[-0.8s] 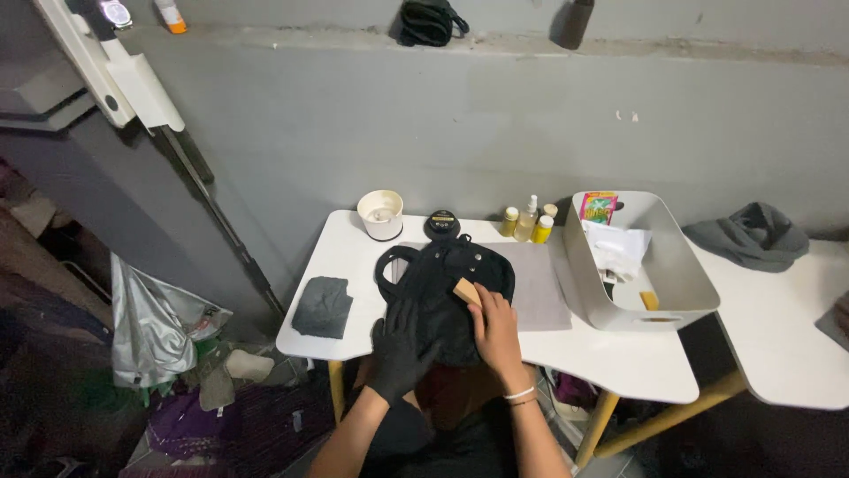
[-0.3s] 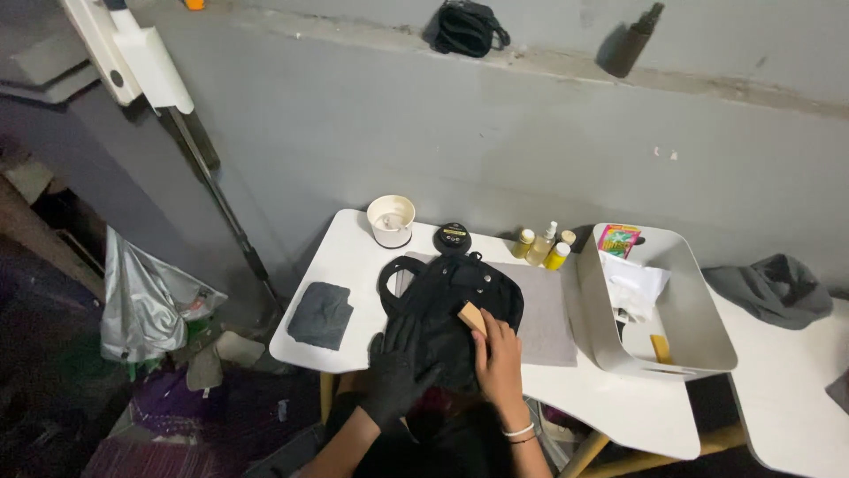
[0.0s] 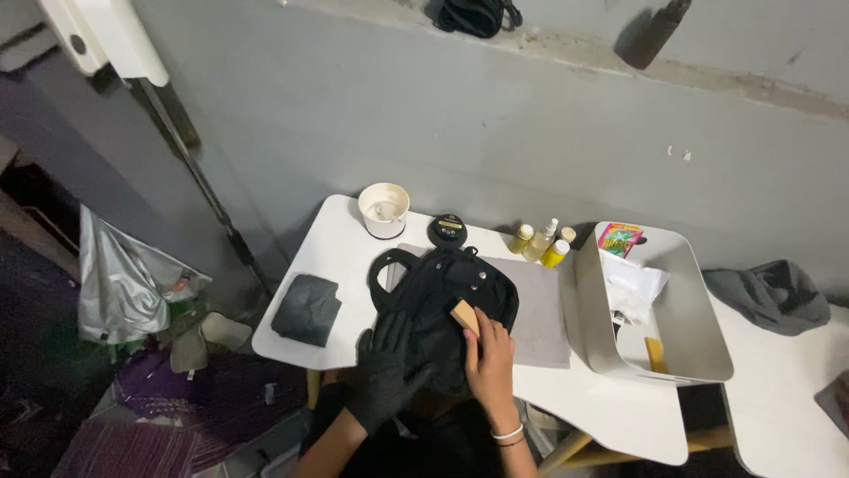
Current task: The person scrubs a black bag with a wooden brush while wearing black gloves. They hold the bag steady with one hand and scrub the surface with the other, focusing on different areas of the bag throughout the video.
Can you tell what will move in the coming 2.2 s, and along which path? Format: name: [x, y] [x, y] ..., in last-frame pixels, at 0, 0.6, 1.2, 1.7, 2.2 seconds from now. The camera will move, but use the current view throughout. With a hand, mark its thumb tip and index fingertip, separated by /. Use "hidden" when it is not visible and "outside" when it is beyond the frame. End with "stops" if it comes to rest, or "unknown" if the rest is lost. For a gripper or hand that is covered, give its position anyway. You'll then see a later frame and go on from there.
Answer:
wooden scrub brush: [467, 319] [452, 321] [444, 322] [457, 297] [453, 319]
left hand: [432, 366]/[407, 317] [433, 370]/[411, 323] [436, 368]/[410, 318] [436, 363]/[409, 315] [450, 355]/[428, 307]
right hand: [467, 335]/[475, 311] [452, 336]/[457, 310] [440, 337]/[448, 312] [454, 308]/[461, 285] [450, 334]/[454, 304]

